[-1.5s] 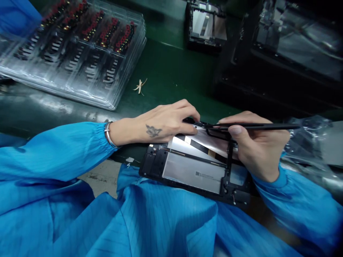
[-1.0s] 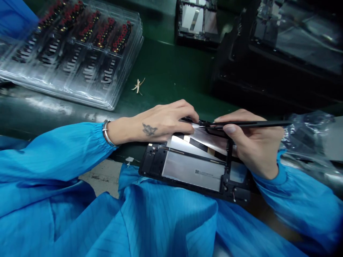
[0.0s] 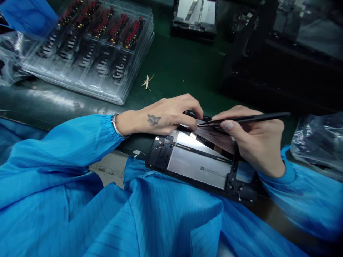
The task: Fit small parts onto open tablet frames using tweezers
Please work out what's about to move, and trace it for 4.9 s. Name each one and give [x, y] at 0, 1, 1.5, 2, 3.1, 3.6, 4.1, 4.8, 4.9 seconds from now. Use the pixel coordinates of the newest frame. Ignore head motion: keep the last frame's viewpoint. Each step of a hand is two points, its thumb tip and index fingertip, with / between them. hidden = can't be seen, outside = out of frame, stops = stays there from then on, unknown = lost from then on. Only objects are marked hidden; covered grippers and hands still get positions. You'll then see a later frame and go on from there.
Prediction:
black tweezers: [244, 119] [234, 127] [287, 120] [298, 127] hidden hidden outside [288, 100] [284, 101]
open tablet frame with flex cables: [195, 13] [195, 13] outside outside hidden hidden hidden hidden hidden
left hand: [182, 120]/[193, 133] [182, 112]/[188, 122] outside outside outside outside [256, 135]/[206, 145] [245, 139]/[213, 150] [238, 154]/[208, 154]
right hand: [217, 119]/[212, 121] [212, 128]/[208, 128] [280, 115]/[251, 119] [286, 122]/[255, 127] unknown

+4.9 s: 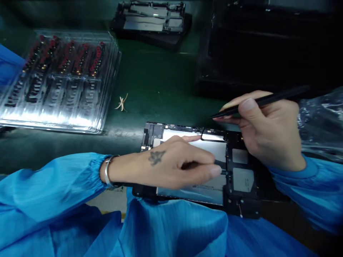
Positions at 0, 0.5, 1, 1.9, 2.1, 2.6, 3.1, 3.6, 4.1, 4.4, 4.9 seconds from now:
black tweezers: [258, 102] [246, 114] [241, 116] [240, 116] [244, 116] [241, 117] [246, 117] [247, 116] [242, 119] [240, 122] [258, 150]
left hand: [219, 173]/[189, 178] [220, 195]/[193, 191] [213, 193]/[193, 191] [214, 193]/[190, 189] [214, 193]/[190, 189] [215, 193]/[190, 188] [216, 195]/[190, 188] [221, 191]/[193, 186] [219, 197]/[193, 190] [219, 195]/[193, 190] [193, 135]/[189, 136]
right hand: [237, 99]/[227, 106] [219, 115]/[213, 120] [215, 118]/[212, 122] [215, 117]/[211, 123] [217, 117]/[213, 122] [214, 118]/[211, 123] [218, 118]/[215, 124] [219, 115]/[215, 120] [215, 120]/[211, 124] [212, 123]/[210, 125] [216, 147]/[208, 140]

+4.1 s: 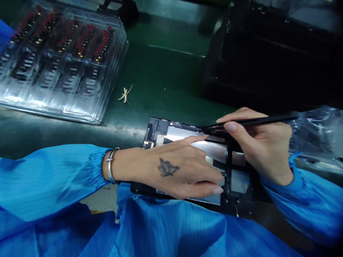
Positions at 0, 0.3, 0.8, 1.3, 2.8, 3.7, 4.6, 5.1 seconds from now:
black tweezers: [249, 122] [247, 125] [270, 151] [283, 143] [236, 141] [261, 113] [249, 120] [248, 121]
open tablet frame with silver battery: [196, 163] [196, 163] [199, 168] [201, 169] [196, 170] [201, 169] [195, 163] [195, 163]
left hand: [224, 196]/[196, 189] [224, 194]/[196, 189] [202, 134]/[195, 135] [196, 134]/[190, 138] [178, 133]/[186, 131] [229, 150]/[227, 161] [220, 191]/[196, 191] [220, 189]/[197, 191]
right hand: [222, 121]/[217, 125] [219, 123]/[216, 125] [223, 147]/[219, 139] [241, 135]/[236, 129] [206, 142]/[203, 140] [238, 108]/[228, 113] [222, 120]/[217, 123] [223, 119]/[218, 124]

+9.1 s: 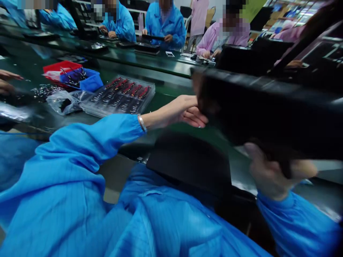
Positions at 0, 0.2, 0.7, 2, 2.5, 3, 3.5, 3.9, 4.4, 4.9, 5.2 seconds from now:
black tweezers: [283, 163] [304, 153] [266, 148] [235, 150] [199, 166] [223, 136] [214, 137] stops
open tablet frame with silver battery: [268, 114] [266, 95] [231, 131] [197, 141] [185, 154] [187, 160] stops
left hand: [208, 102]/[206, 110] [226, 111]/[201, 115] [203, 111]/[190, 124] unknown
right hand: [238, 145]/[244, 136] [260, 131]/[273, 130] [240, 137]/[239, 132] [215, 164]/[209, 145] [190, 183]/[184, 158] [210, 133]/[207, 132] [205, 140]/[201, 134] [204, 139]/[201, 134] [204, 136]/[201, 134] [203, 136]/[201, 134] [203, 137]/[199, 135]

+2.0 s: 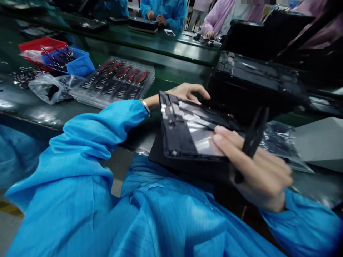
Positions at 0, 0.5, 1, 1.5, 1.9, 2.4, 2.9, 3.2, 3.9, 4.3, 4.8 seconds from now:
black tweezers: [252, 143] [205, 159] [232, 126] [222, 127] [220, 127] [222, 125] [221, 125] [222, 126] [219, 129] [220, 128] [226, 122]
open tablet frame with silver battery: [206, 132] [191, 146] [191, 150] [190, 150] [190, 150] [189, 150] [189, 149] [188, 150] [189, 150] [188, 150] [188, 145]
right hand: [224, 157]/[222, 137] [196, 175]/[189, 150] [217, 123]/[214, 121] [210, 130]/[207, 123] [209, 129]/[207, 124] [209, 126]/[207, 123] [209, 126]/[207, 124] [209, 128]/[205, 125] [209, 131]/[204, 126] [212, 129]/[206, 124] [217, 124]/[214, 123]

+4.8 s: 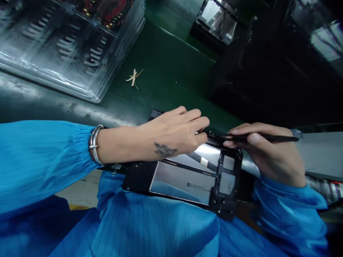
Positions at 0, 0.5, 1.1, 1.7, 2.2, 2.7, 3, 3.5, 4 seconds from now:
black tweezers: [257, 137] [294, 132] [267, 139] [274, 127] [274, 125] [268, 117] [268, 116] [270, 117] [254, 120]
open tablet frame with silver battery: [189, 158] [189, 162] [191, 164] [193, 164] [197, 167] stops
left hand: [193, 132]/[192, 137] [207, 148]/[199, 144] [205, 148]/[200, 143] [203, 144]/[205, 142] [197, 146]/[207, 143] [208, 117]/[215, 112] [206, 110]/[215, 107] [204, 102]/[215, 103] [200, 105]/[205, 105]
right hand: [240, 135]/[234, 131] [253, 128]/[247, 127] [234, 140]/[231, 137] [246, 121]/[244, 121] [249, 120]/[243, 125] [247, 113]/[241, 111] [248, 110]/[241, 110] [247, 109]/[243, 109] [233, 116]/[230, 111]

